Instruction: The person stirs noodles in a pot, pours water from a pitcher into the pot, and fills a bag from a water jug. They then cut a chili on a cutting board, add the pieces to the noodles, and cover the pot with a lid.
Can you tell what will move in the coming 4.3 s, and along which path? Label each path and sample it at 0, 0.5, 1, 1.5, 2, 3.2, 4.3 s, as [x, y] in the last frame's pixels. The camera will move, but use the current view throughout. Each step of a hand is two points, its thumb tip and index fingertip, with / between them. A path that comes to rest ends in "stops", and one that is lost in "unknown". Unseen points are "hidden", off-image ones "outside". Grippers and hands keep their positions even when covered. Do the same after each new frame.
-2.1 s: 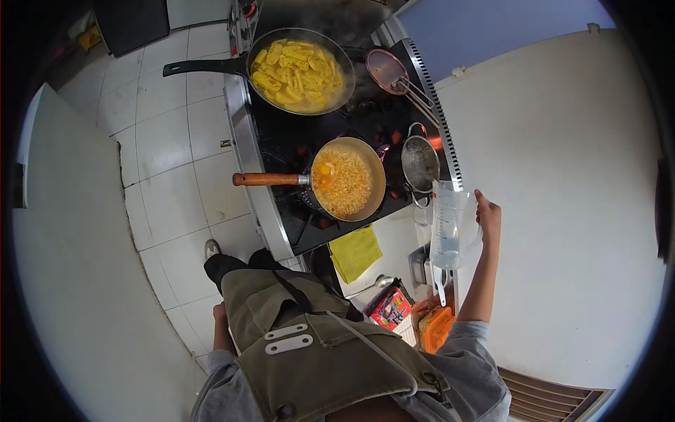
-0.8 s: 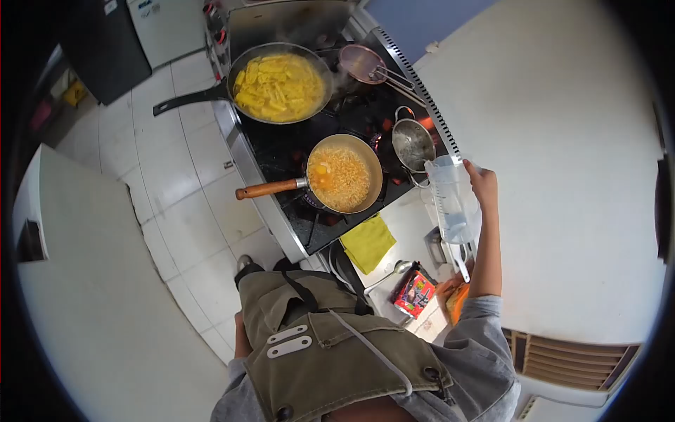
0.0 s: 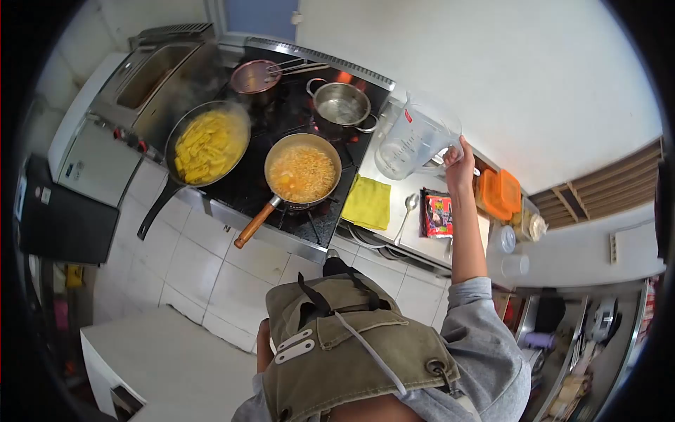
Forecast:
large clear plastic pitcher: [413, 139] [442, 200] [466, 247] [465, 246] [465, 228] [449, 222] [449, 222]
long metal spoon: [405, 217] [405, 217] [405, 217] [405, 217] [405, 217] [345, 177] [327, 176]
left hand: [279, 322]/[277, 321] [334, 285]/[329, 282] [447, 261]/[436, 268] [279, 286]/[283, 282] [265, 267]/[271, 264] [254, 241]/[258, 246] [254, 241]/[258, 245]
right hand: [463, 137]/[457, 147] [456, 217]/[445, 228] [429, 283]/[434, 271] [444, 265]/[450, 257] [445, 249]/[457, 245] [369, 202]/[366, 206] [351, 184]/[348, 193]

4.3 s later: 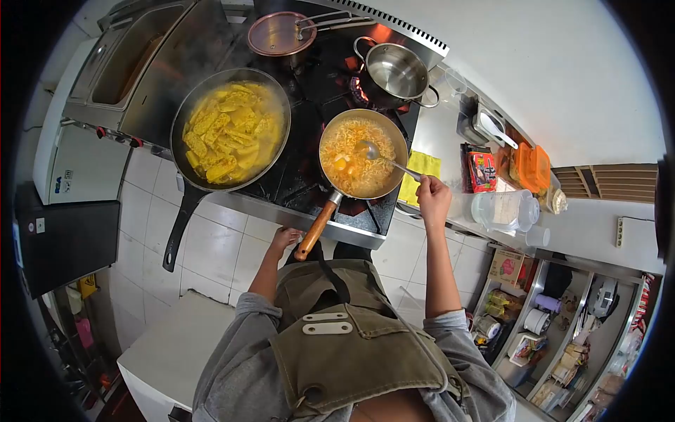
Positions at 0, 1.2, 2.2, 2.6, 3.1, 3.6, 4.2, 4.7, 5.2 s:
saucepan with wooden handle: [363, 154] [363, 154] [363, 154] [363, 154] [363, 154] [364, 154] [380, 171] [378, 223] [258, 342]
long metal spoon: [390, 161] [389, 168] [390, 171] [402, 170] [404, 170] [406, 175] [423, 188] [437, 226] [293, 309]
left hand: [295, 229]/[298, 230] [294, 229]/[299, 231] [294, 229]/[297, 230] [292, 227]/[296, 229] [297, 233]/[288, 232] [312, 227]/[325, 239] [344, 264]/[334, 263] [378, 334]/[366, 333] [346, 416]/[339, 417]
right hand: [424, 176]/[419, 184] [425, 188]/[419, 194] [428, 188]/[420, 195] [435, 191]/[428, 198] [441, 194]/[432, 200] [444, 204]/[433, 209] [467, 218]/[455, 222] [488, 243]/[484, 244] [370, 329]/[354, 324]

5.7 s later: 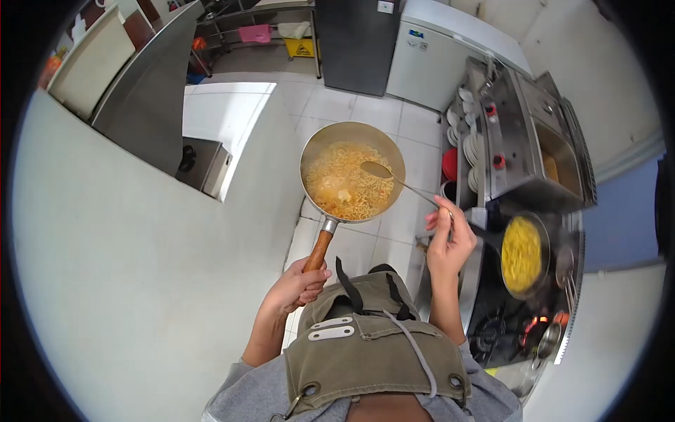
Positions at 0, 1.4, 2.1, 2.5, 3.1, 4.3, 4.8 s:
saucepan with wooden handle: [352, 171] [220, 24] [163, 51] [136, 75] [122, 96] [125, 104] [127, 111]
long metal spoon: [402, 184] [232, 2] [166, 36] [142, 62] [119, 74] [126, 92] [127, 97]
left hand: [330, 273]/[320, 272] [247, 21]/[244, 24] [191, 27]/[191, 30] [163, 46]/[163, 49] [144, 62]/[145, 62] [142, 71]/[143, 71] [143, 78]/[144, 77]
right hand: [442, 210]/[437, 200] outside [169, 28]/[168, 30] [143, 53]/[143, 56] [118, 69]/[117, 70] [117, 93]/[120, 95] [118, 98]/[122, 100]

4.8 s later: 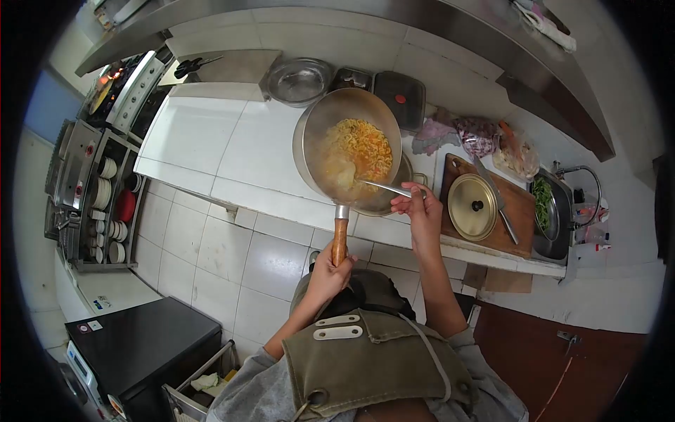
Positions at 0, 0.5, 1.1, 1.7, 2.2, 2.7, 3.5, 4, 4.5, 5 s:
saucepan with wooden handle: [349, 146] [350, 143] [352, 145] [348, 145] [349, 148] [357, 153] [346, 132] [339, 129] stops
long metal spoon: [376, 185] [381, 186] [388, 187] [392, 186] [400, 190] [411, 196] [413, 193] [410, 168] [424, 163] [432, 173]
left hand: [355, 257]/[346, 256] [351, 248]/[347, 243] [354, 247]/[347, 246] [349, 240]/[341, 241] [344, 241]/[336, 242] [338, 240]/[331, 241] [331, 230]/[325, 232] [331, 230]/[323, 234] [331, 235]/[323, 238] [340, 235]/[333, 238]

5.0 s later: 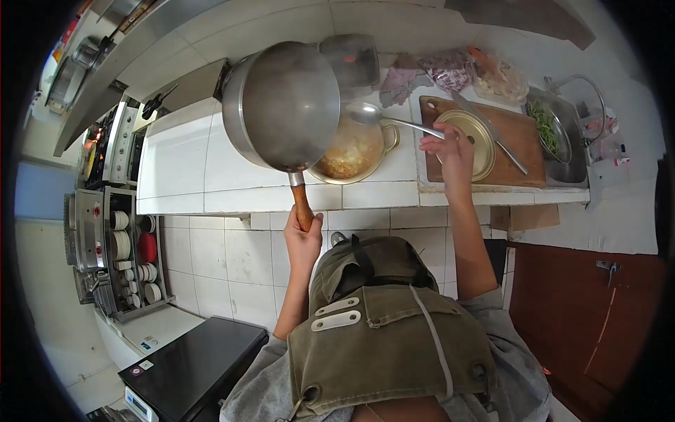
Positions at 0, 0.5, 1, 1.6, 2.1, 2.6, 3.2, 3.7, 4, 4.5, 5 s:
saucepan with wooden handle: [283, 107] [249, 113] [200, 231] [155, 274] [126, 267] [100, 221] [98, 162] [108, 111] [105, 117] [103, 122] [102, 123]
long metal spoon: [394, 120] [397, 130] [248, 189] [137, 288] [102, 266] [77, 209] [76, 164] [92, 102] [110, 80] [114, 90] [117, 101]
left hand: [319, 212]/[312, 217] [283, 228]/[278, 230] [255, 305]/[259, 313] [190, 320]/[190, 323] [145, 294]/[145, 298] [103, 248]/[104, 251] [90, 198]/[91, 201] [102, 130]/[103, 131] [105, 118]/[106, 120] [108, 112]/[109, 113] [96, 105]/[93, 107]
right hand: [449, 127]/[433, 125] [450, 152]/[437, 148] [339, 175]/[319, 174] [157, 283]/[158, 282] [114, 253]/[116, 258] [87, 198]/[89, 201] [86, 163]/[88, 164] [103, 96]/[103, 98] [118, 81]/[120, 81] [121, 92]/[121, 94] [123, 100]/[126, 97]

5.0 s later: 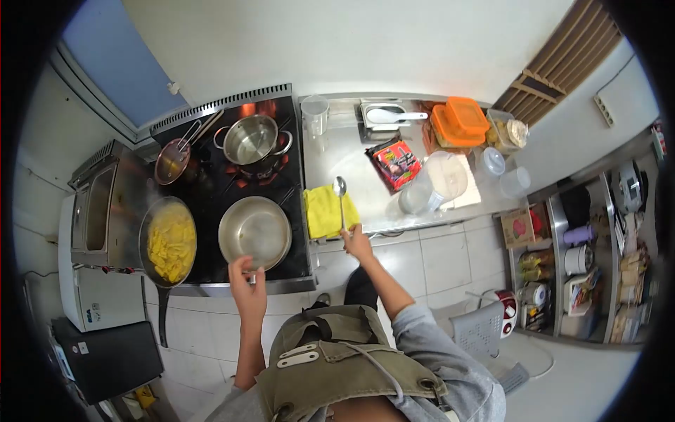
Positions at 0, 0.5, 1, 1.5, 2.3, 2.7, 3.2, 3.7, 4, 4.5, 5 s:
large clear plastic pitcher: [435, 184] [435, 182] [398, 183] [298, 211] [269, 210] [263, 206] [243, 215] [259, 199] [362, 173] [413, 212] [412, 199]
small clear measuring cup: [314, 115] [315, 112] [333, 172] [251, 239] [237, 245] [240, 244] [237, 246] [240, 242] [242, 237] [253, 227] [237, 228]
left hand: [261, 269]/[250, 257] [320, 120]/[311, 125] [331, 191]/[320, 184] [260, 262]/[248, 264] [242, 265]/[231, 260] [245, 263]/[230, 252] [243, 265]/[230, 256] [247, 261]/[230, 250] [244, 253]/[232, 248] [252, 236]/[250, 231] [267, 226]/[267, 228]
right hand: [342, 231]/[354, 229] [418, 204]/[418, 206] [427, 198]/[437, 199] [278, 235]/[298, 206] [226, 241]/[241, 215] [222, 247]/[236, 217] [212, 261]/[213, 234] [232, 231]/[242, 206] [351, 178]/[362, 173] [426, 208]/[434, 209] [430, 198]/[434, 204]

